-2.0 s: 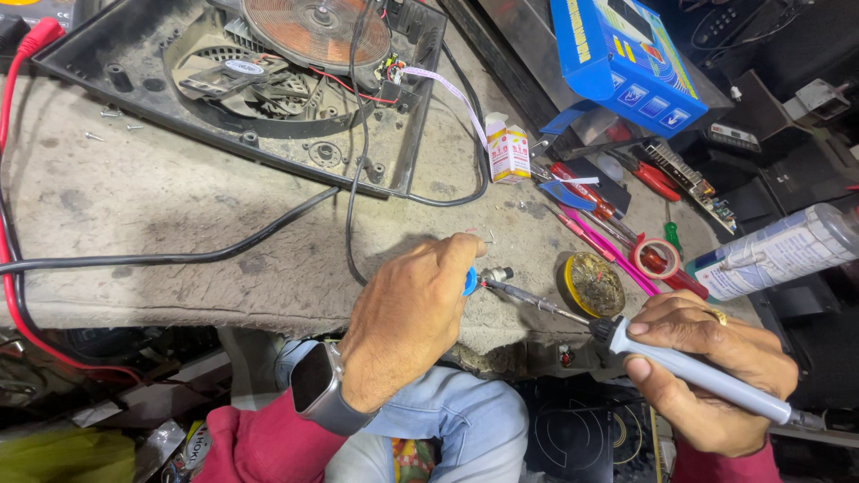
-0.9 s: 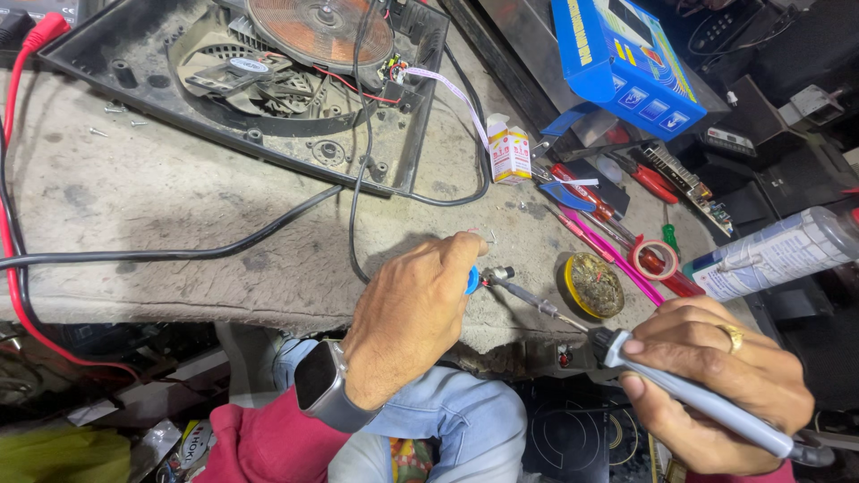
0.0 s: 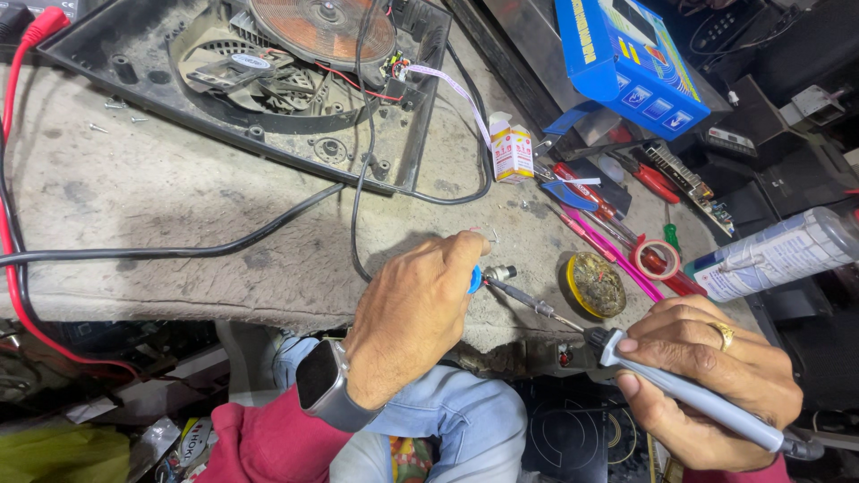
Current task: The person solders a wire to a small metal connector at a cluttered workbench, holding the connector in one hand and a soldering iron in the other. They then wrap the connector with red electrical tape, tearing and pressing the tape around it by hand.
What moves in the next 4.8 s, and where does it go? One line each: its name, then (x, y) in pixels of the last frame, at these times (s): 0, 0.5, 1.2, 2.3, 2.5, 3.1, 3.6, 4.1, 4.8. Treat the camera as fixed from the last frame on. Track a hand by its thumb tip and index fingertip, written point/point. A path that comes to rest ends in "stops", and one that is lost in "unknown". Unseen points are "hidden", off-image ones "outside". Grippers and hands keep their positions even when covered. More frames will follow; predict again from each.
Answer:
grey-handled soldering iron: (640, 365) (641, 363) (658, 366) (645, 365) (644, 363) (653, 365) (644, 364) stops
right hand: (619, 366)/(632, 347) (621, 365)/(633, 346) (637, 366)/(652, 347) (627, 365)/(642, 348) (627, 367)/(642, 348) (637, 366)/(650, 346) (627, 367)/(642, 349) stops

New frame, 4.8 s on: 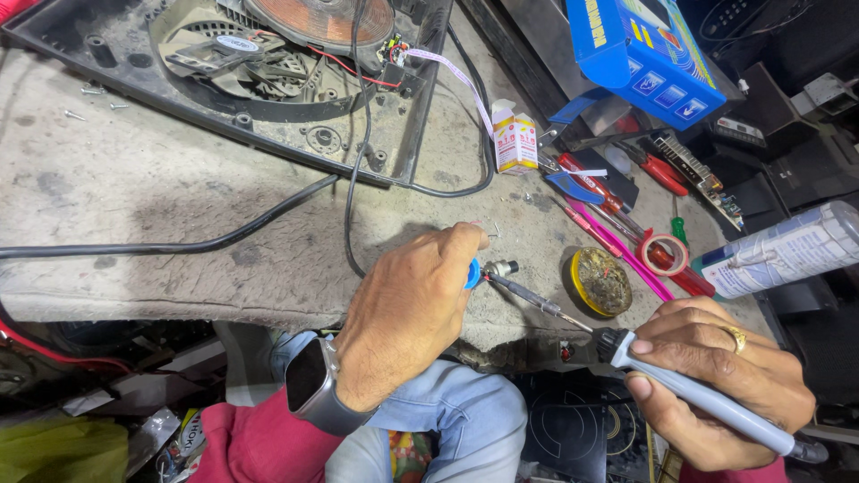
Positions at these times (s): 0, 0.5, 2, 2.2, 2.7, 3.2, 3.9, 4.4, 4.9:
grey-handled soldering iron: (650, 366) (667, 367) (531, 265) (534, 268) (542, 267) (540, 266) (545, 264) stops
blue solder wire spool: (472, 274) (471, 274) hidden hidden (453, 171) stops
metal connector on black cable: (502, 268) (502, 268) (490, 279) stops
left hand: (462, 277)/(475, 235) (465, 278)/(473, 237) (475, 162)/(454, 140) (468, 178)/(455, 149) (472, 300)/(462, 284) (470, 287)/(457, 285) (463, 287)/(466, 277) (463, 289)/(459, 286) (467, 294)/(458, 289)
right hand: (632, 367)/(648, 347) (649, 366)/(665, 345) (494, 287)/(531, 252) (495, 288)/(534, 255) (498, 289)/(543, 253) (500, 289)/(540, 254) (500, 283)/(549, 247) (497, 285)/(545, 246) (493, 287)/(548, 243)

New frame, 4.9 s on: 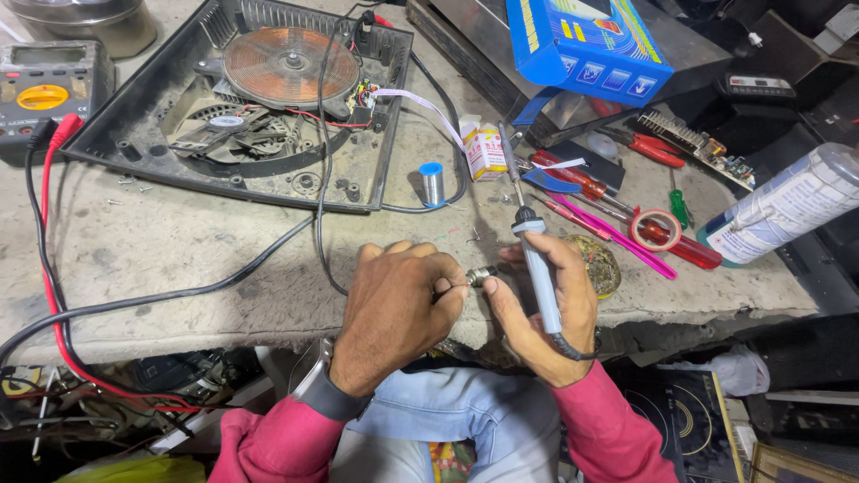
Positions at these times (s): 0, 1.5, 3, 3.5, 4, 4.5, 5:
grey-handled soldering iron: (534, 251) (525, 246) (623, 378) (616, 380) (616, 377) (616, 378) (595, 406)
right hand: (489, 285)/(530, 235) (481, 279)/(524, 231) (610, 378)/(624, 352) (601, 381)/(612, 351) (602, 380)/(617, 355) (604, 379)/(620, 354) (572, 402)/(588, 380)

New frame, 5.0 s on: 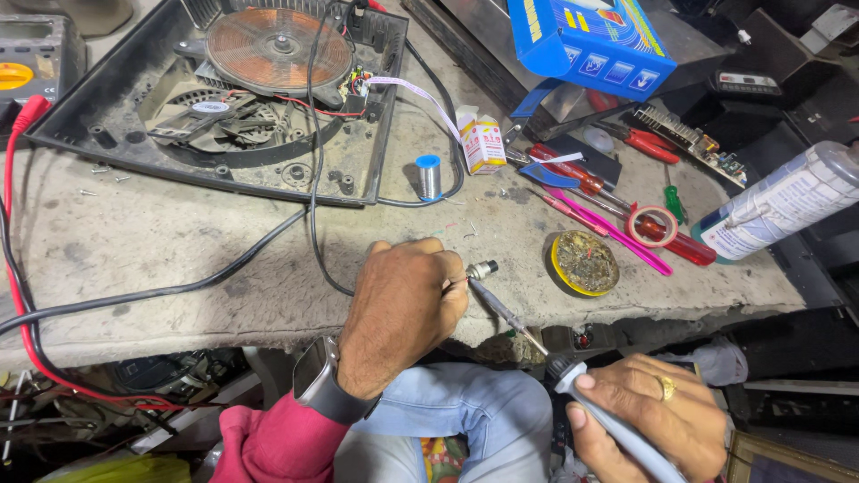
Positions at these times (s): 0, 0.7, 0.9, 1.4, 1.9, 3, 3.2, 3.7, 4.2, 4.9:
grey-handled soldering iron: hidden (609, 398) (607, 394) (594, 382) hidden outside outside (734, 365) (722, 352) (722, 352)
metal connector on black cable: (481, 270) (482, 269) (481, 269) (482, 268) (482, 269) (474, 268) (448, 268) (459, 271) (473, 269) (484, 268)
left hand: (463, 287)/(452, 290) (461, 290)/(454, 290) (463, 288)/(454, 289) (464, 288)/(453, 289) (461, 284)/(451, 288) (450, 283)/(443, 285) (428, 284)/(419, 283) (435, 285)/(428, 283) (459, 293)/(453, 279) (454, 288)/(452, 262)
right hand: (571, 400)/(587, 378) (589, 386)/(607, 365) (591, 390)/(609, 366) (587, 385)/(606, 364) (576, 403)/(594, 376) (842, 465)/(847, 452) outside (721, 363)/(720, 361) (617, 364)/(629, 364) (538, 284)/(578, 245)

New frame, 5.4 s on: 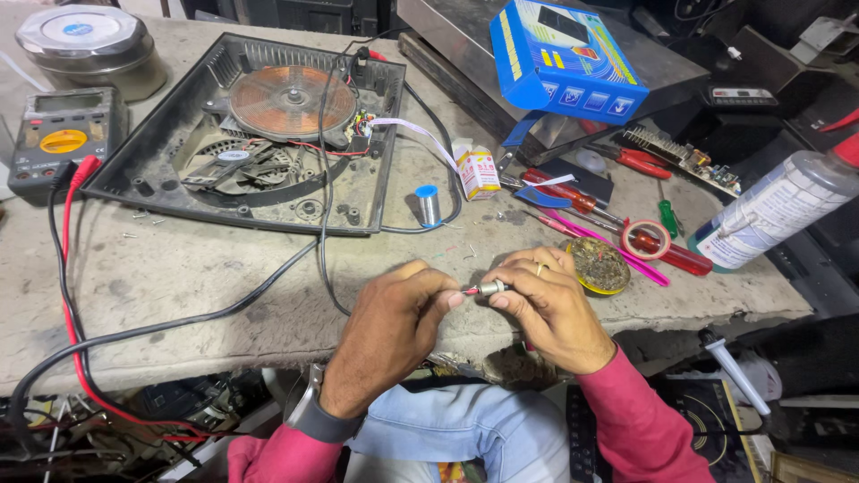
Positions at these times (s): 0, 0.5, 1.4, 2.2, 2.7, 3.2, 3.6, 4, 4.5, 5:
metal connector on black cable: (491, 287) (491, 287) (499, 289) (492, 291) (494, 298) (493, 298) (498, 301) (506, 299) (474, 287) (477, 286)
red electrical tape roll: (646, 239) (646, 239) (646, 239) (646, 239) (646, 239) (646, 239) (646, 239) (646, 239) (646, 239) (629, 232)
left hand: (458, 299)/(453, 294) (456, 290)/(442, 295) (463, 298)/(446, 301) (457, 301)/(444, 302) (456, 307)/(444, 306) (455, 305)/(445, 307) (463, 310)/(453, 309) (479, 306)/(467, 309) (434, 299)/(433, 296) (452, 304)/(442, 300)
right hand: (492, 301)/(487, 284) (497, 301)/(487, 279) (495, 300)/(499, 286) (484, 322)/(494, 255) (484, 334)/(494, 262) (502, 304)/(496, 276) (483, 344)/(496, 254) (500, 313)/(497, 283) (502, 286)/(496, 272) (636, 256)/(631, 242)

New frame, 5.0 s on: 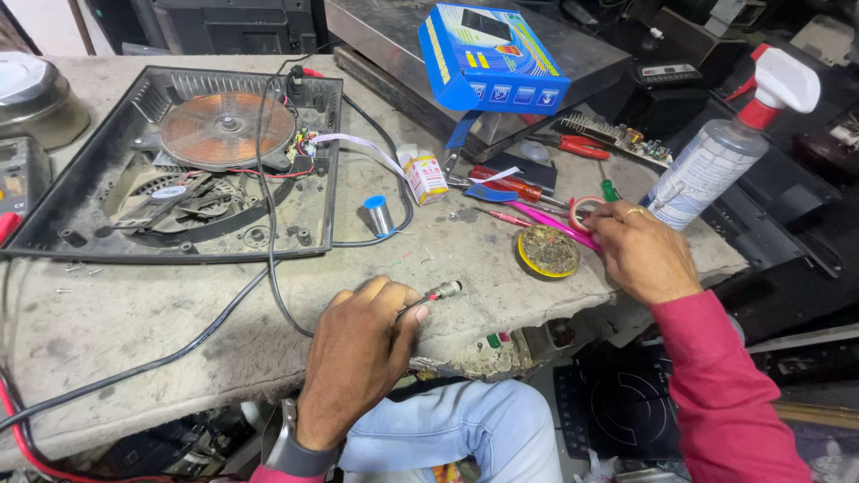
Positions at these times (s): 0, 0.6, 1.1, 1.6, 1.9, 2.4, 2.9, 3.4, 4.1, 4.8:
metal connector on black cable: (447, 288) (456, 308) (456, 307) (450, 300) (469, 302) hidden hidden hidden hidden hidden
red electrical tape roll: (587, 213) (587, 284) (553, 287) (555, 288) (557, 287) (564, 280) stops
left hand: (424, 311)/(414, 308) (441, 328)/(426, 296) (453, 324)/(448, 308) (456, 328)/(444, 282) (465, 323)/(461, 296) (524, 435)/(509, 436) unknown
right hand: (598, 236)/(591, 222) (559, 307)/(572, 297) (525, 311)/(540, 301) (526, 310)/(543, 301) (528, 310)/(543, 300) (541, 304)/(558, 294) stops

